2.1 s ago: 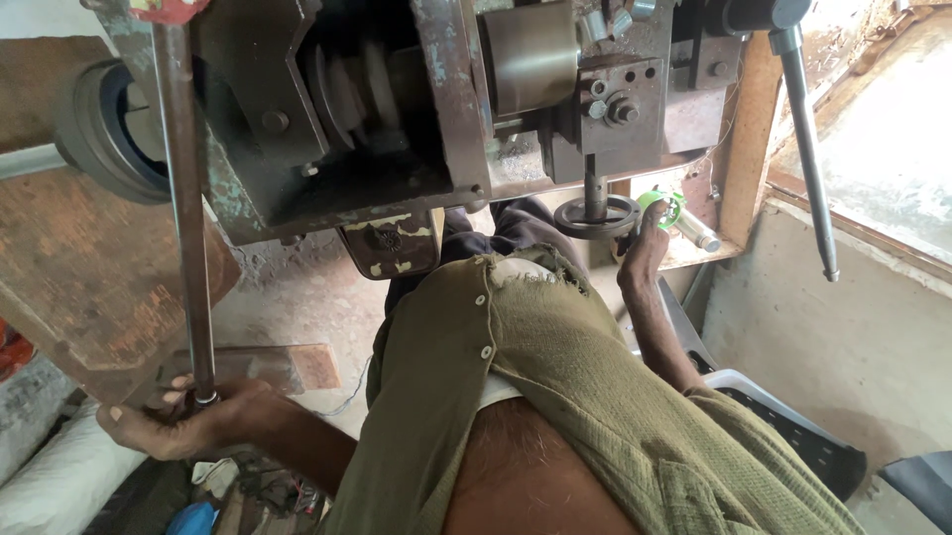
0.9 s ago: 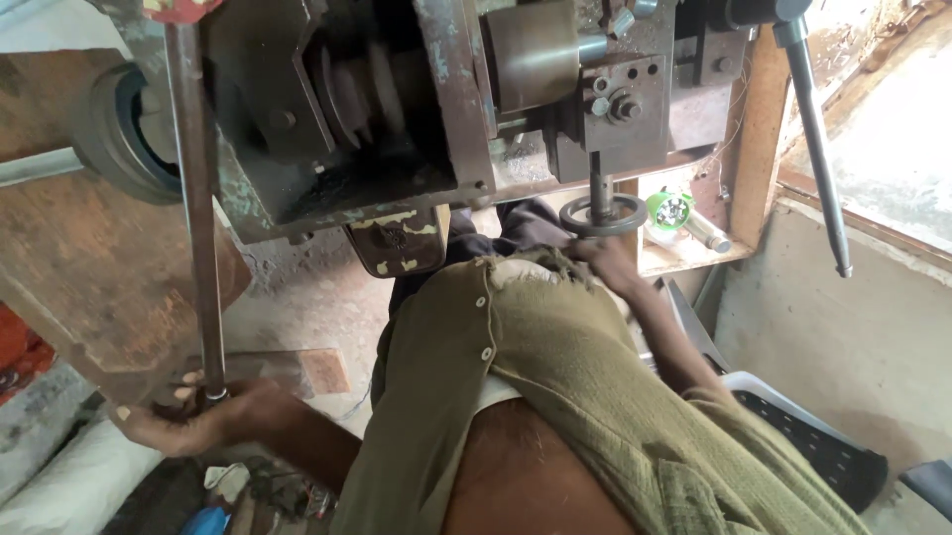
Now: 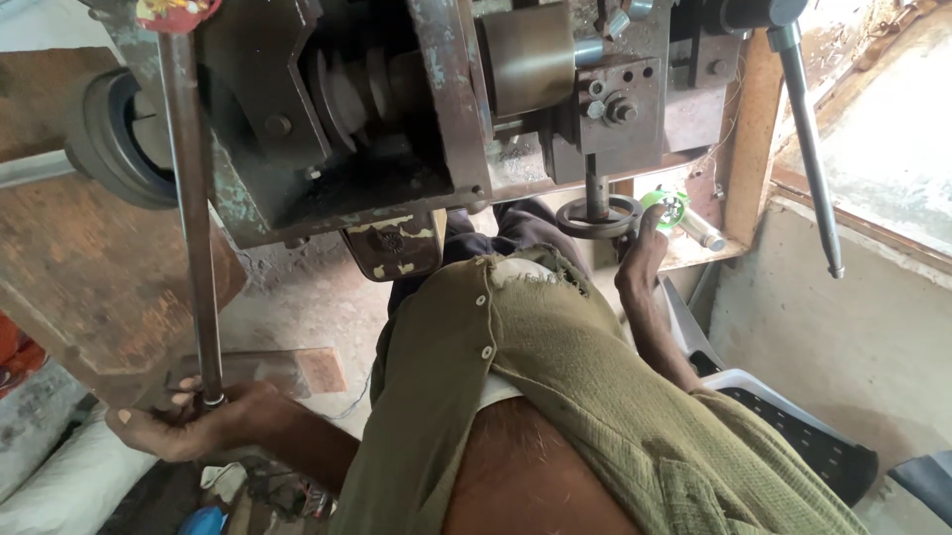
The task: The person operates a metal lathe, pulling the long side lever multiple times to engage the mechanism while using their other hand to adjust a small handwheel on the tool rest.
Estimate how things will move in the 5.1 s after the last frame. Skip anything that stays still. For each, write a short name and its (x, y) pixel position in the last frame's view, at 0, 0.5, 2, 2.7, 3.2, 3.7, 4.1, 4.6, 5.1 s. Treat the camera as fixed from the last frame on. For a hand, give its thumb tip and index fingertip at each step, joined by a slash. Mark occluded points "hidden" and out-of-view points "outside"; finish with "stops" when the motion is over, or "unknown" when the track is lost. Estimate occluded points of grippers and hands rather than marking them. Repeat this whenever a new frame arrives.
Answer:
long steel lathe lever: (193, 213) (199, 212) (192, 218) (190, 220) (185, 217) (193, 224) (173, 224) (179, 224) (180, 216)
left hand: (175, 394)/(116, 418) (181, 386)/(129, 418) (172, 384)/(120, 423) (176, 388)/(121, 424) (169, 399)/(115, 421) (193, 410)/(136, 449) (170, 398)/(111, 446) (182, 410)/(113, 437) (168, 383)/(115, 419)
right hand: (665, 212)/(626, 231) (632, 218)/(610, 241) (572, 233)/(570, 234) (667, 210)/(632, 239) (557, 230)/(561, 227) (568, 224)/(564, 222) (578, 237)/(574, 230) (618, 217)/(595, 227) (665, 208)/(629, 233)

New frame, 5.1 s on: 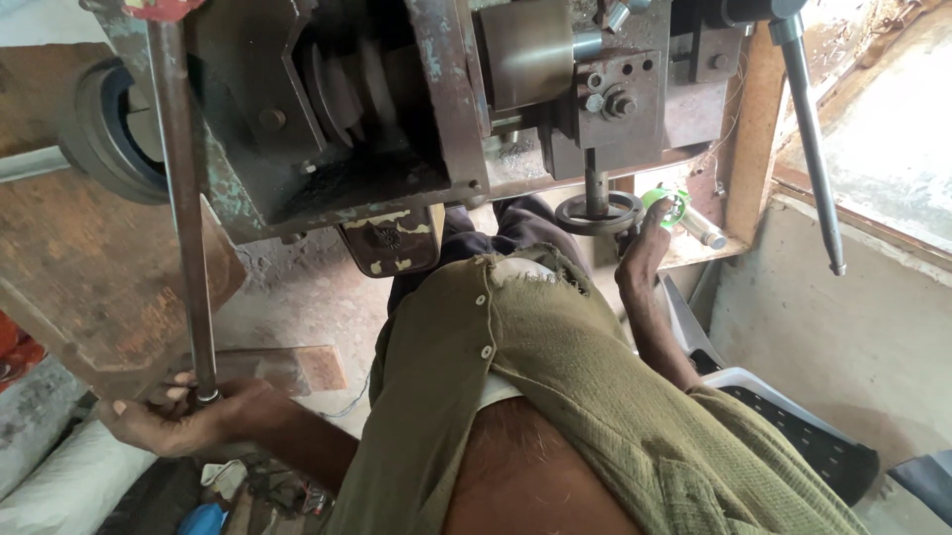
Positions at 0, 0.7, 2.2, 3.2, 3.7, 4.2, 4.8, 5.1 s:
left hand: (171, 373)/(119, 408) (176, 376)/(125, 417) (178, 370)/(126, 406) (181, 370)/(131, 413) (202, 380)/(145, 425) (171, 377)/(114, 417) (178, 380)/(123, 410) (159, 407)/(101, 419)
right hand: (672, 204)/(635, 230) (604, 219)/(598, 219) (659, 210)/(616, 215) (582, 222)/(579, 223) (588, 213)/(575, 219) (607, 222)/(605, 217) (660, 205)/(620, 217) (662, 205)/(628, 230)

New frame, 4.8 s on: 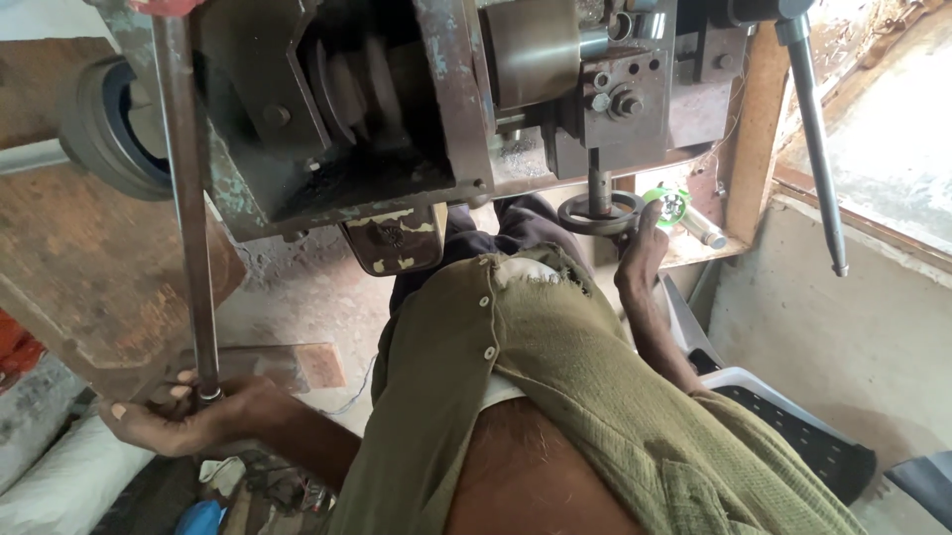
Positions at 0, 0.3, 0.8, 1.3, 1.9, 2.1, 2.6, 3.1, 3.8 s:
left hand: (171, 384)/(114, 416) (152, 411)/(91, 424) (174, 377)/(122, 415) (181, 382)/(126, 428) (162, 381)/(110, 428) (161, 387)/(109, 430) (158, 388)/(103, 425) (157, 389)/(106, 420) (186, 382)/(132, 426)
right hand: (661, 204)/(620, 215) (663, 203)/(628, 228) (573, 230)/(573, 234) (569, 241)/(561, 245) (607, 234)/(599, 224) (562, 221)/(565, 213) (650, 208)/(609, 227) (610, 219)/(596, 233) (564, 232)/(563, 224)

